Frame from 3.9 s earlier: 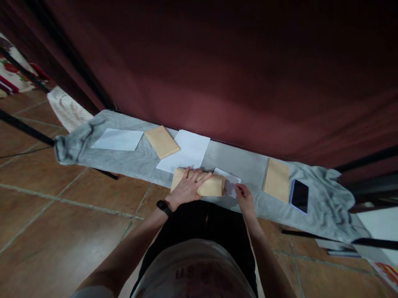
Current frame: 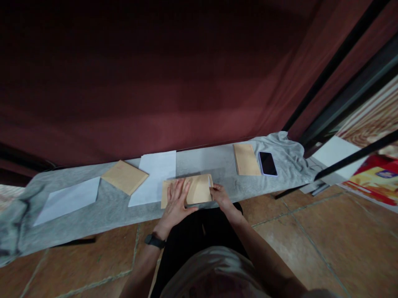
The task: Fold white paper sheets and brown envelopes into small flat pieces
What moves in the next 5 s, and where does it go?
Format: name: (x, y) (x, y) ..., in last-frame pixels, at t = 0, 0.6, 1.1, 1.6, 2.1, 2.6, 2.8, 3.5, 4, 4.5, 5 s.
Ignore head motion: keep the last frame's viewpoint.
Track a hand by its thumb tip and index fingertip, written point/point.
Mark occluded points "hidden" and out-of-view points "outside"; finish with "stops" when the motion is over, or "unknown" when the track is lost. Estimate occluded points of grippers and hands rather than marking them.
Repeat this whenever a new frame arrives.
brown envelope: (187, 191) (191, 180) stops
left hand: (195, 205)/(189, 183) (200, 196)/(198, 195) (188, 189)/(186, 182) (191, 200)/(193, 193) (190, 198)/(194, 193) (199, 170)/(197, 162) (201, 176)/(201, 167) (205, 201)/(205, 190) (202, 198)/(207, 192) (200, 197)/(205, 193) (197, 198)/(201, 195)
right hand: (206, 186)/(207, 190) (207, 191)/(206, 190) (210, 188)/(211, 186) (207, 193)/(203, 188) (206, 193)/(203, 189) (206, 193)/(202, 189) (206, 193)/(202, 189) (198, 184)/(192, 178) (195, 174)/(191, 165) (200, 189)/(195, 183) (197, 177)/(192, 170)

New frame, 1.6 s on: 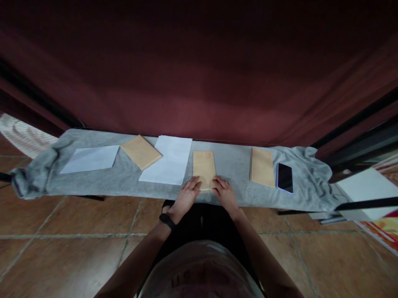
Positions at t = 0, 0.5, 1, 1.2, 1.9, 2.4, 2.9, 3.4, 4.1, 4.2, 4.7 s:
left hand: (197, 191)/(201, 185) (197, 189)/(202, 186) (211, 164)/(211, 156) (212, 170)/(213, 162) (210, 197)/(213, 186) (209, 193)/(214, 188) (207, 191)/(212, 189) (204, 191)/(208, 189) stops
right hand: (214, 190)/(211, 183) (214, 189)/(211, 184) (214, 189)/(210, 184) (213, 188)/(210, 184) (207, 178)/(202, 170) (206, 167)/(204, 157) (209, 184)/(205, 176) (208, 170)/(204, 162) (201, 171)/(197, 163) (201, 173)/(196, 165) (203, 181)/(197, 176)

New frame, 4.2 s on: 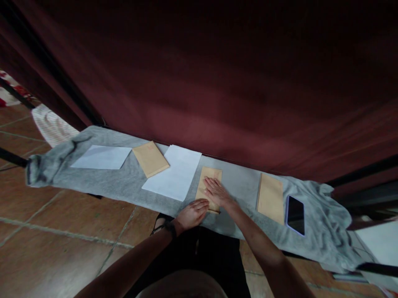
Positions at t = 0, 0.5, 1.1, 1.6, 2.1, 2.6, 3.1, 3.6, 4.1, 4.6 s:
left hand: (206, 213)/(211, 209) (206, 213)/(211, 211) (206, 213)/(211, 210) (207, 211)/(212, 208) (205, 211)/(211, 208) (202, 221)/(205, 208) (218, 219)/(217, 204) (222, 191)/(222, 181) (218, 197)/(221, 189) (215, 223)/(217, 207)
right hand: (205, 191)/(203, 181) (207, 201)/(201, 194) (214, 192)/(214, 184) (216, 213)/(212, 206) (207, 221)/(206, 210) (211, 223)/(210, 210) (215, 224)/(213, 211) stops

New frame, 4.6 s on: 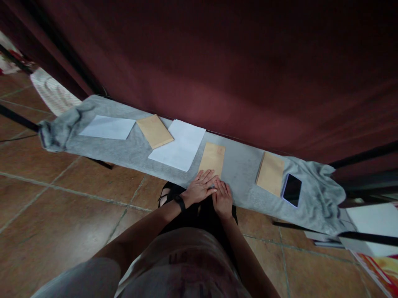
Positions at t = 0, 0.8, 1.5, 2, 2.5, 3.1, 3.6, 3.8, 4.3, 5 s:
brown envelope: (211, 161) (210, 162) (212, 162) (220, 151) (215, 162) stops
left hand: (215, 191)/(217, 178) (208, 194)/(210, 179) (200, 177)/(200, 166) (215, 174)/(215, 168) (206, 176)/(207, 168) (211, 172)/(214, 164) (225, 158)/(227, 150) (225, 158)/(227, 150) (221, 168)/(225, 161) (217, 180)/(222, 172)
right hand: (215, 192)/(214, 182) (209, 193)/(210, 182) (211, 189)/(212, 181) (217, 178)/(214, 177) (213, 181)/(209, 184) (211, 188)/(213, 177) (211, 186)/(213, 175) (211, 186)/(213, 175) (211, 187)/(213, 176) (218, 186)/(214, 183)

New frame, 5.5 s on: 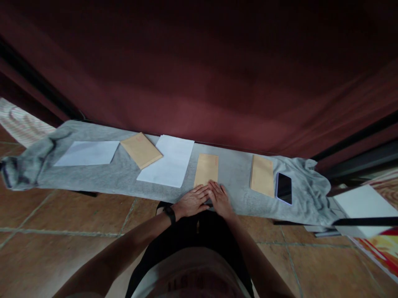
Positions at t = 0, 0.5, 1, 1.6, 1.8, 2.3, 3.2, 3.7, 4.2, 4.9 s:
left hand: (209, 209)/(212, 196) (208, 210)/(214, 197) (207, 208)/(212, 197) (200, 208)/(204, 194) (199, 207)/(204, 195) (201, 208)/(202, 195) (216, 177)/(216, 167) (214, 179)/(214, 169) (209, 186)/(208, 174) (203, 202)/(208, 189)
right hand: (211, 193)/(207, 184) (211, 173)/(212, 164) (209, 198)/(210, 185) (203, 204)/(208, 191) (198, 207)/(204, 193) (205, 208)/(211, 195) (205, 207)/(207, 195) (205, 207)/(208, 194) (206, 207)/(211, 193) (204, 200)/(207, 189)

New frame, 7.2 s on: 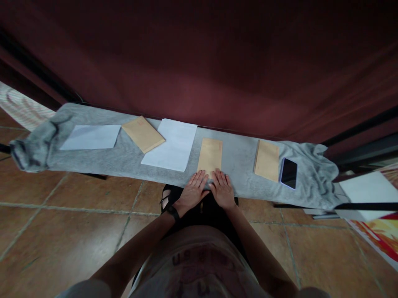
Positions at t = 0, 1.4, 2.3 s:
left hand: (207, 191)/(208, 177) (208, 188)/(206, 172) (207, 183)/(207, 172)

